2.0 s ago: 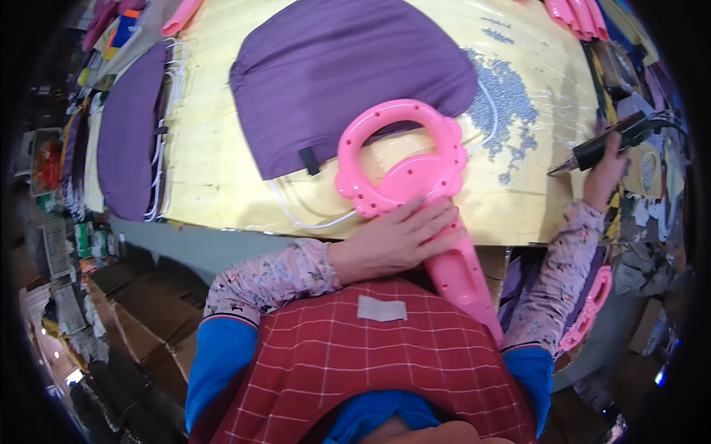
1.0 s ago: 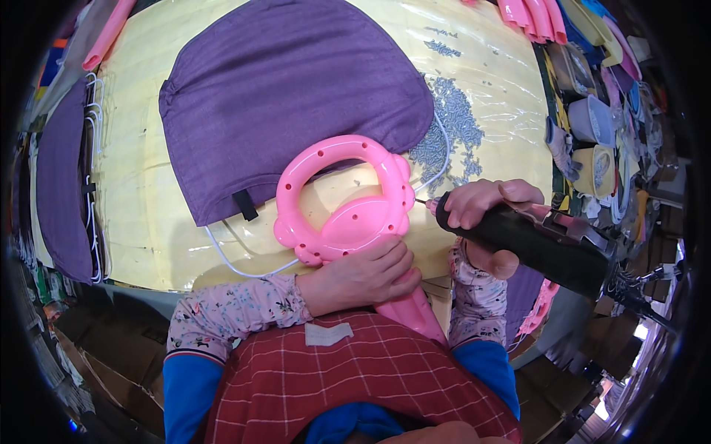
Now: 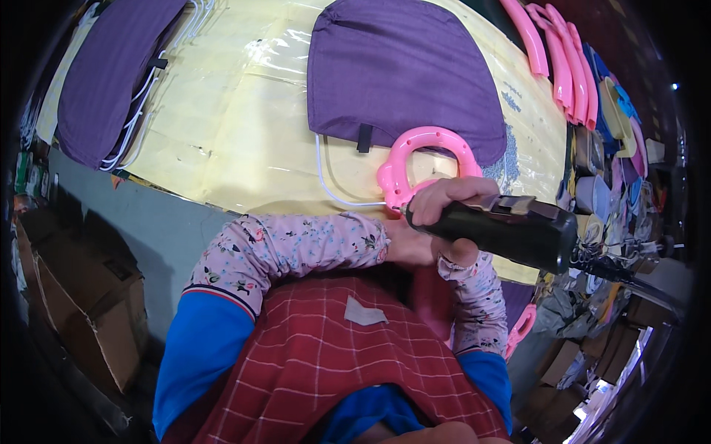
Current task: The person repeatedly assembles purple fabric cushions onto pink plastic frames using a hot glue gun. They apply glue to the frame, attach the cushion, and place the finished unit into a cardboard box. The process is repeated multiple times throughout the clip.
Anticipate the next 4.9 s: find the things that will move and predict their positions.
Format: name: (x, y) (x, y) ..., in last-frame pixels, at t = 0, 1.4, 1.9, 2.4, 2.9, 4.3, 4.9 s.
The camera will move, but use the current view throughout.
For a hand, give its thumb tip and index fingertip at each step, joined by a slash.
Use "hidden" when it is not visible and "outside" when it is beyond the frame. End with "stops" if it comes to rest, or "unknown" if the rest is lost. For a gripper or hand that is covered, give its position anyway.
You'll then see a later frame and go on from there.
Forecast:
black electric screwdriver: (494, 230) (575, 199) stops
pink plastic frame with ring handle: (431, 235) (420, 218) (522, 294) (444, 427) (472, 378) hidden hidden
purple fabric canopy with white wire: (402, 75) (481, 42) (491, 360) (415, 419) (435, 385) hidden hidden
pink plastic frame with ring handle: (524, 28) (524, 28) (524, 28) (524, 28) (524, 28) (513, 8) (560, 67)
left hand: (460, 253)/(469, 250) (310, 94)/(314, 75) (508, 322)/(533, 332) (417, 215)/(437, 213) (380, 142)/(401, 133) (326, 178)/(349, 161) (166, 135)/(159, 121)
right hand: (465, 254)/(450, 170) (509, 179)/(511, 166) (414, 323)/(414, 310) (415, 398)/(412, 395) (408, 369)/(404, 367) (525, 50)/(546, 56) (566, 128)/(541, 98)

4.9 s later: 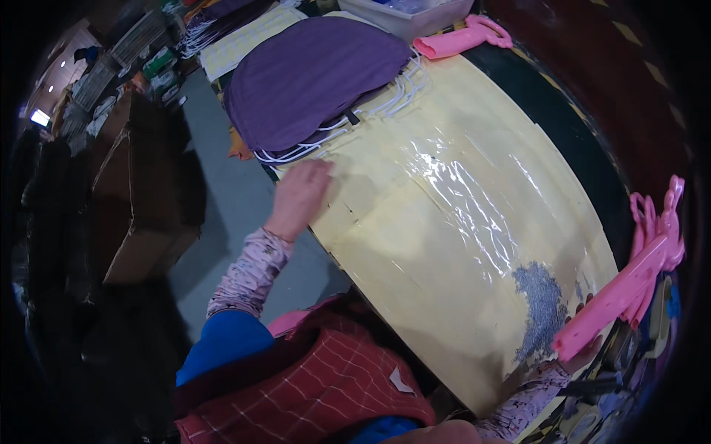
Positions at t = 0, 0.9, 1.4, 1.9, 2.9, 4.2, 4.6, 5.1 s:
pink plastic frame with ring handle: (628, 283) (509, 387) (495, 383) (476, 361) (439, 364) (470, 368) stops
purple fabric canopy with white wire: (311, 80) (470, 251) (479, 266) (490, 208) (517, 258) (516, 251) stops
left hand: (334, 181)/(336, 167) (443, 357)/(467, 352) (437, 372)/(467, 369) (401, 300)/(423, 273) (486, 330)/(488, 320) (507, 353)/(509, 353) (512, 355)/(521, 354) (429, 329)/(442, 330)
right hand: (606, 336)/(603, 303) (506, 384)/(509, 374) (497, 387)/(492, 375) (476, 365)/(489, 348) (481, 362)/(497, 359) (512, 372)/(517, 372) (509, 372)/(516, 369) (515, 369)/(524, 360)

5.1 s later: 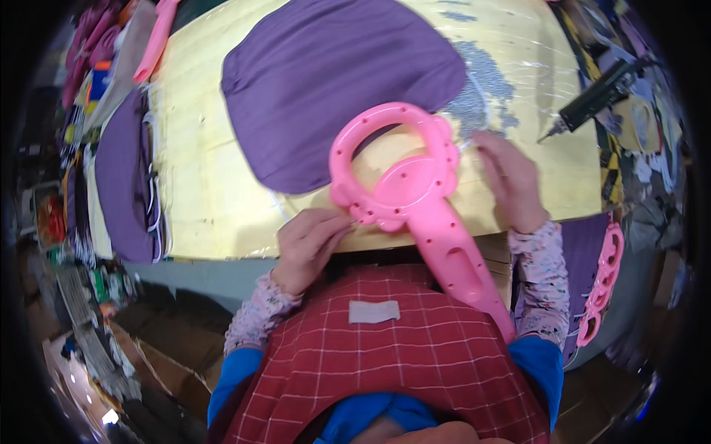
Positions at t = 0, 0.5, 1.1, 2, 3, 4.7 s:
black electric screwdriver: (594, 98) (594, 98) (602, 162) (535, 101) (406, 177) hidden
pink plastic frame with ring handle: (428, 213) (428, 215) (432, 220) (438, 215) (453, 198) (569, 386)
purple fabric canopy with white wire: (333, 83) (333, 83) (333, 83) (333, 83) (333, 83) (625, 361)
left hand: (344, 227)/(347, 217) (365, 239)/(376, 210) (445, 245)/(470, 234) (448, 239)/(467, 229) (462, 231)/(477, 216) unknown
right hand: (485, 155)/(479, 138) (600, 108)/(620, 107) (618, 207)/(596, 109) (529, 147)/(495, 78) (471, 209)/(426, 99) outside

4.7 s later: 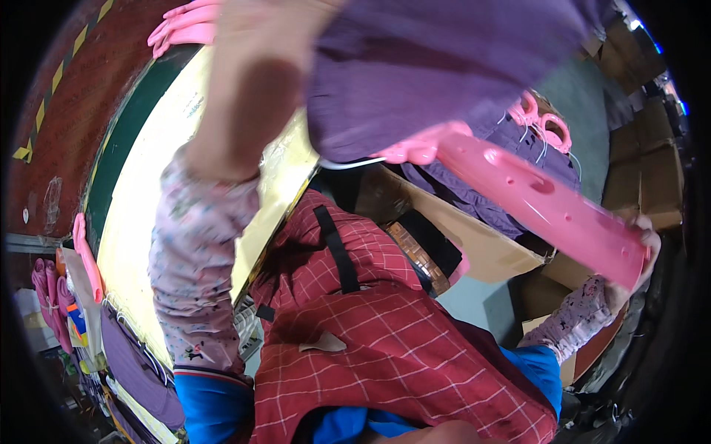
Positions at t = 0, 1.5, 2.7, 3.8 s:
pink plastic frame with ring handle: hidden (186, 5) (188, 20) (202, 172)
left hand: (335, 8)/outside (218, 278)/(204, 263) (221, 273)/(211, 263) (204, 376)/(196, 373)
right hand: (614, 285)/(632, 220) (209, 12)/outside (238, 10)/outside (186, 156)/(197, 177)

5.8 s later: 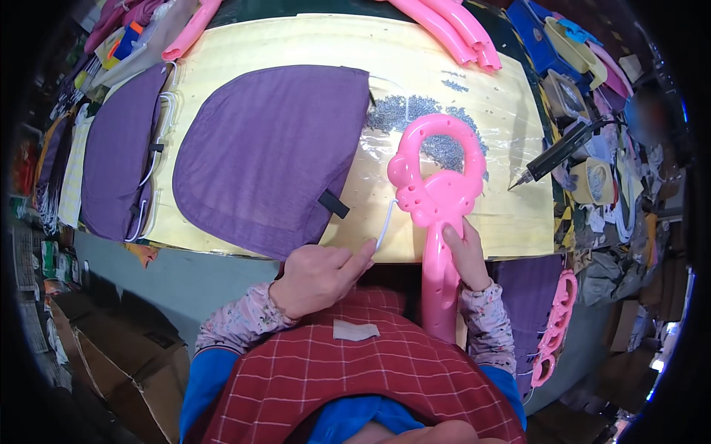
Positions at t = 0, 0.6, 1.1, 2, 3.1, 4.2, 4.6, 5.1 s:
black electric screwdriver: (559, 152) (559, 152) (559, 152) (559, 152) (559, 152) (559, 152) (559, 178) (508, 156)
pink plastic frame with ring handle: (444, 228) (400, 233) (383, 243) (370, 263) (401, 236) (403, 237) (408, 249) (406, 245)
purple fabric canopy with white wire: (272, 155) (284, 108) (312, 121) (314, 111) (347, 107) stops
left hand: (364, 268)/(377, 242) (276, 239)/(270, 206) (382, 183)/(381, 168) (383, 187)/(373, 186) (349, 194)/(356, 187) (336, 262)/(349, 236) (415, 264)/(435, 254) (415, 267)/(437, 256)
right hand: (444, 225)/(437, 214) (396, 241)/(399, 211) (418, 189)/(423, 175) (405, 208)/(411, 204) (435, 196)/(436, 189) (567, 162)/(580, 161) (561, 181)/(565, 162) (530, 220)/(514, 146)

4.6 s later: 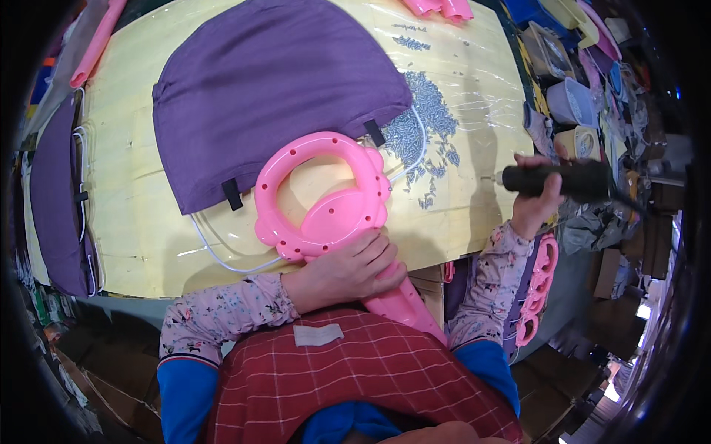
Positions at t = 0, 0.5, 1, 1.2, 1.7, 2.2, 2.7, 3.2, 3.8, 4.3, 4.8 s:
black electric screwdriver: (558, 180) (510, 213) (492, 182) (485, 221) (346, 281) (531, 143) (548, 141) stops
pink plastic frame with ring handle: (367, 258) (364, 253) (367, 248) (371, 246) (362, 244) (358, 249) (363, 238) (358, 222) (523, 416) (474, 357) (453, 298)
purple fabric canopy with white wire: (278, 94) (278, 94) (278, 94) (278, 94) (278, 94) (278, 94) (284, 52) (346, 28) (544, 303) (493, 342) (489, 298)
left hand: (375, 274)/(398, 262) (376, 278)/(401, 266) (376, 273)/(396, 261) (384, 268)/(399, 259) (399, 266)/(412, 250) (344, 277)/(346, 230) (180, 128)/(181, 101) (180, 183)/(167, 133) (621, 370)/(655, 340) (486, 310)/(494, 301) (455, 269)/(473, 260)
right hand: (556, 175)/(559, 143) (518, 268)/(506, 151) (476, 212)/(450, 124) (468, 274)/(435, 139) (325, 335)/(294, 221) (549, 137)/(518, 97) (501, 188)/(513, 164) (453, 155)/(469, 124) outside/(525, 428) (499, 366)/(508, 361) (453, 305)/(457, 303)

